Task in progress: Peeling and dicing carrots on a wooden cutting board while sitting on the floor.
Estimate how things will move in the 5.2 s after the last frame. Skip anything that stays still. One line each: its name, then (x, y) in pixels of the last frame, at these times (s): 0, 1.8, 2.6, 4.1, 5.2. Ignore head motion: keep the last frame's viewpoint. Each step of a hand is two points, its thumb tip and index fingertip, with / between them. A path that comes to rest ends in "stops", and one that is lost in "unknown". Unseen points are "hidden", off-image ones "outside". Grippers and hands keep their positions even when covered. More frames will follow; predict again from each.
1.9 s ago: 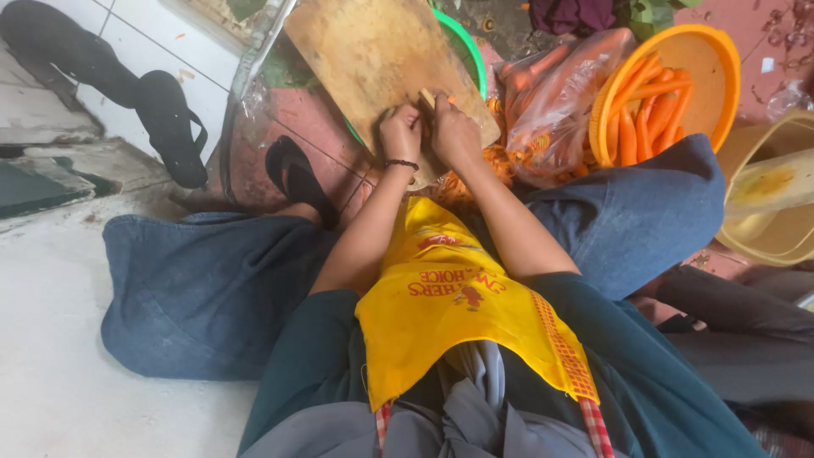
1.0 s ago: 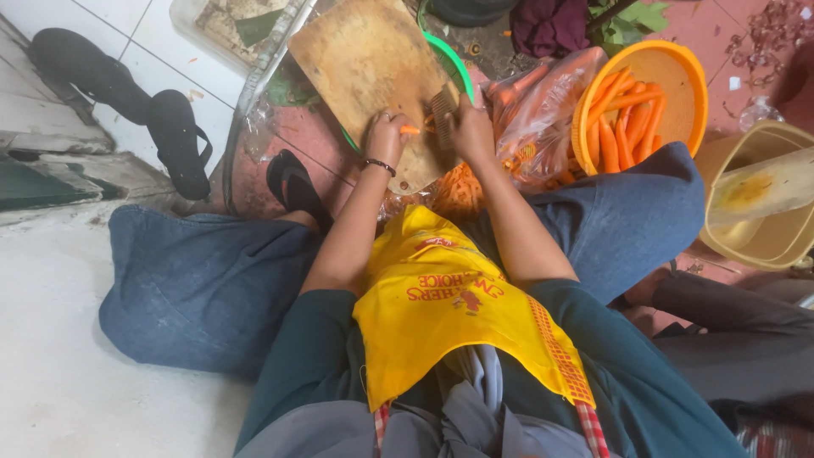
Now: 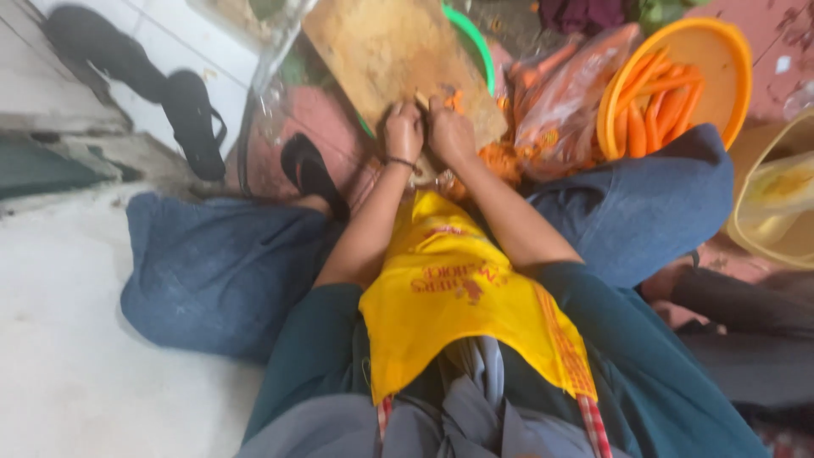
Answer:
wooden cutting board: (401, 70) (400, 88) (392, 87) (417, 86) (417, 86)
crinkle cutter with wooden handle: (426, 108) hidden (663, 92) (544, 157) (467, 98)
peeled carrot: hidden hidden hidden (507, 140) (442, 115)
left hand: (416, 117)/(416, 115) (375, 147)/(338, 130) (370, 145)/(346, 135) (473, 163)/(475, 107) (436, 126)/(445, 107)

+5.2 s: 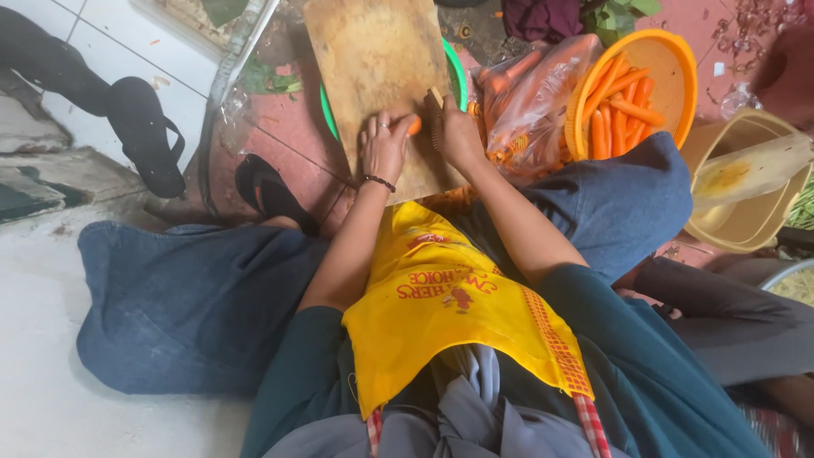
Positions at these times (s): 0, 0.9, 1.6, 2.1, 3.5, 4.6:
crinkle cutter with wooden handle: (436, 109) (436, 115) (432, 109) (443, 109) (405, 120) (412, 122)
peeled carrot: (412, 126) (408, 130) (402, 132) (402, 127) (404, 142) (393, 139)
left hand: (406, 136)/(415, 118) (408, 140)/(410, 111) (394, 146)/(392, 128) (400, 138)/(396, 124) (399, 132)/(395, 124) (396, 140)/(387, 125)
right hand: (437, 118)/(445, 108) (444, 116)/(449, 101) (448, 117)/(446, 99) (453, 105)/(457, 94) (415, 133)/(418, 119) (416, 127)/(426, 120)

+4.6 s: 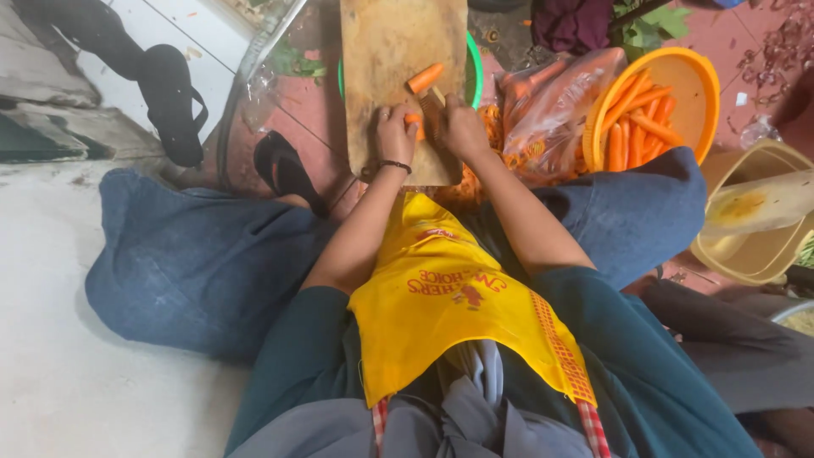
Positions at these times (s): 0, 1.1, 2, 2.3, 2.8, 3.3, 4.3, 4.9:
crinkle cutter with wooden handle: (436, 108) (425, 109) (443, 124) (435, 114) (435, 114) (429, 102) (445, 101) (487, 90)
peeled carrot: (415, 125) (416, 128) (415, 123) (419, 127) (421, 127) (421, 122) (421, 110) (453, 117)
left hand: (418, 127)/(411, 110) (414, 125)/(412, 117) (408, 127)/(418, 118) (420, 136)/(420, 120) (421, 134)/(424, 118) (419, 125)/(421, 108) (375, 107)/(336, 75) (446, 109)/(455, 106)
right hand: (440, 114)/(450, 108) (432, 117)/(438, 109) (449, 130)/(454, 120) (441, 125)/(445, 114) (440, 121)/(445, 111) (438, 121)/(443, 109) (450, 106)/(458, 88) (493, 90)/(504, 82)

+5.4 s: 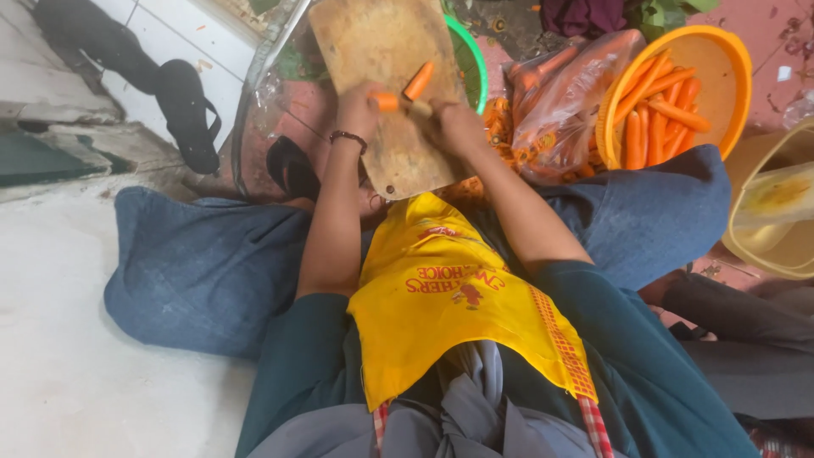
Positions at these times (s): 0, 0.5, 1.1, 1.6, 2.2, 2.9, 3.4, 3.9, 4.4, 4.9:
crinkle cutter with wooden handle: (422, 116) (421, 107) (420, 107) (422, 112) (428, 108) (415, 109) (417, 101) (423, 109) (429, 113) (415, 97)
peeled carrot: (384, 100) (422, 125) (419, 126) (418, 129) (411, 125) (412, 122) (410, 120) (407, 117) hidden hidden
tapered carrot half: (418, 80) (418, 80) (418, 80) (418, 80) (418, 80) (418, 80) (418, 80) (418, 80) (356, 83) (334, 88)
left hand: (376, 95)/(384, 81) (414, 115)/(412, 110) (411, 118)/(409, 114) (409, 118)/(409, 115) (410, 135)/(407, 118) (410, 132)/(412, 120) (407, 122)/(408, 115) (405, 111)/(404, 106) (361, 91)/(350, 80) (339, 98)/(319, 86)
right hand: (428, 127)/(429, 114) (433, 114)/(436, 104) (429, 114)/(433, 103) (432, 117)/(437, 104) (436, 116)/(442, 106) (427, 125)/(430, 115) (419, 114)/(430, 105) (432, 112)/(442, 95) (445, 118)/(448, 106) (429, 107)/(432, 98)

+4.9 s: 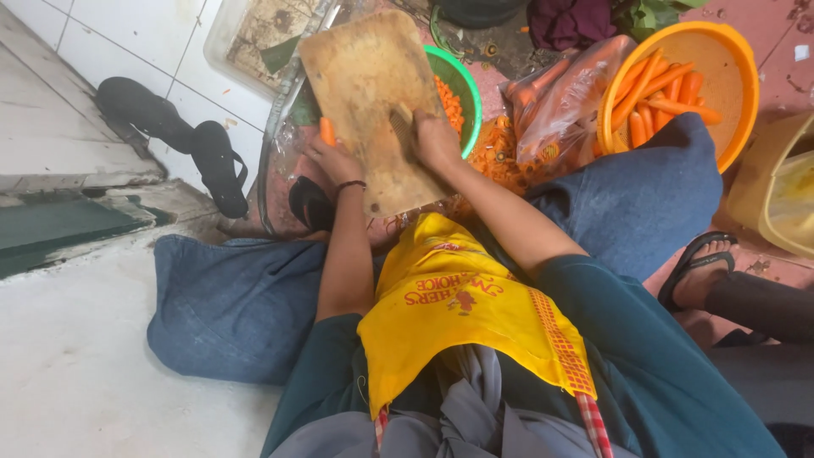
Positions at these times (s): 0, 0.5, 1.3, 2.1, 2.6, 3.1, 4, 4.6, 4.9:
wooden cutting board: (376, 114) (353, 115) (388, 105) (368, 100) stops
crinkle cutter with wooden handle: (403, 126) (409, 151) (439, 91) (405, 116) (405, 115) (408, 121) (435, 112) (404, 120) (399, 122)
tapered carrot half: (327, 131) (299, 128) (349, 130) (402, 132) (396, 127) (399, 129) (403, 132) (391, 136) (389, 134)
left hand: (339, 139)/(319, 132) (308, 138)/(290, 128) (356, 141)/(342, 130) (405, 128)/(398, 119) (403, 124)/(399, 116) (399, 129)/(396, 120) (407, 137)/(399, 118) (400, 137)/(391, 128) (396, 135)/(391, 125)
right hand: (417, 132)/(418, 124) (424, 142)/(425, 127) (451, 96)/(456, 84) (413, 121)/(417, 110) (407, 124)/(414, 112) (417, 122)/(420, 114) (432, 109)/(445, 101) (407, 124)/(415, 115) (402, 130)/(410, 119)

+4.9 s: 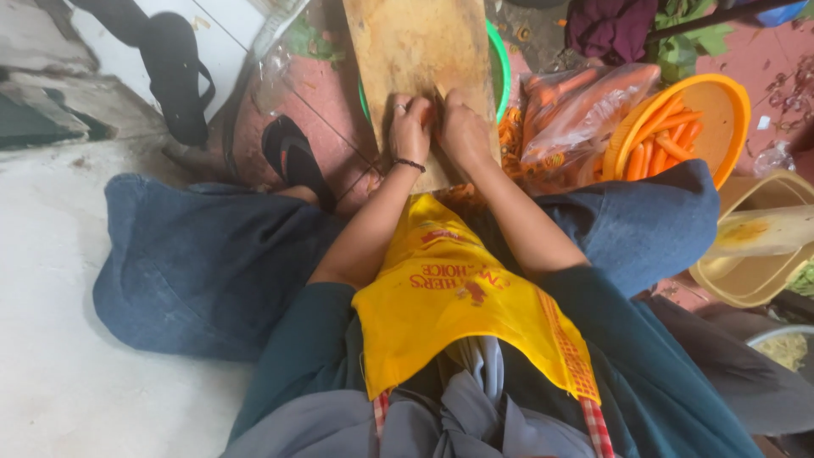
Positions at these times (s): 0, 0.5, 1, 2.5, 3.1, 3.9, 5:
wooden cutting board: (422, 76) (422, 76) (422, 76) (422, 76) (422, 76) (422, 76) (393, 67)
crinkle cutter with wooden handle: (440, 107) (469, 102) (458, 105) (444, 104) (437, 105) (435, 108) (462, 93)
tapered carrot half: (427, 117) (434, 116) (444, 117) (436, 121) hidden hidden hidden
left hand: (427, 117)/(427, 105) (442, 124)/(433, 102) (437, 133)/(438, 106) (431, 123)/(438, 103) (426, 125)/(431, 115) (423, 120)/(427, 117) (350, 95)/(329, 85)
right hand: (441, 117)/(453, 107) (466, 108)/(483, 99) (469, 111)/(473, 107) (453, 120)/(457, 103) (444, 123)/(451, 108) (441, 120)/(451, 93) (474, 104)/(485, 88)

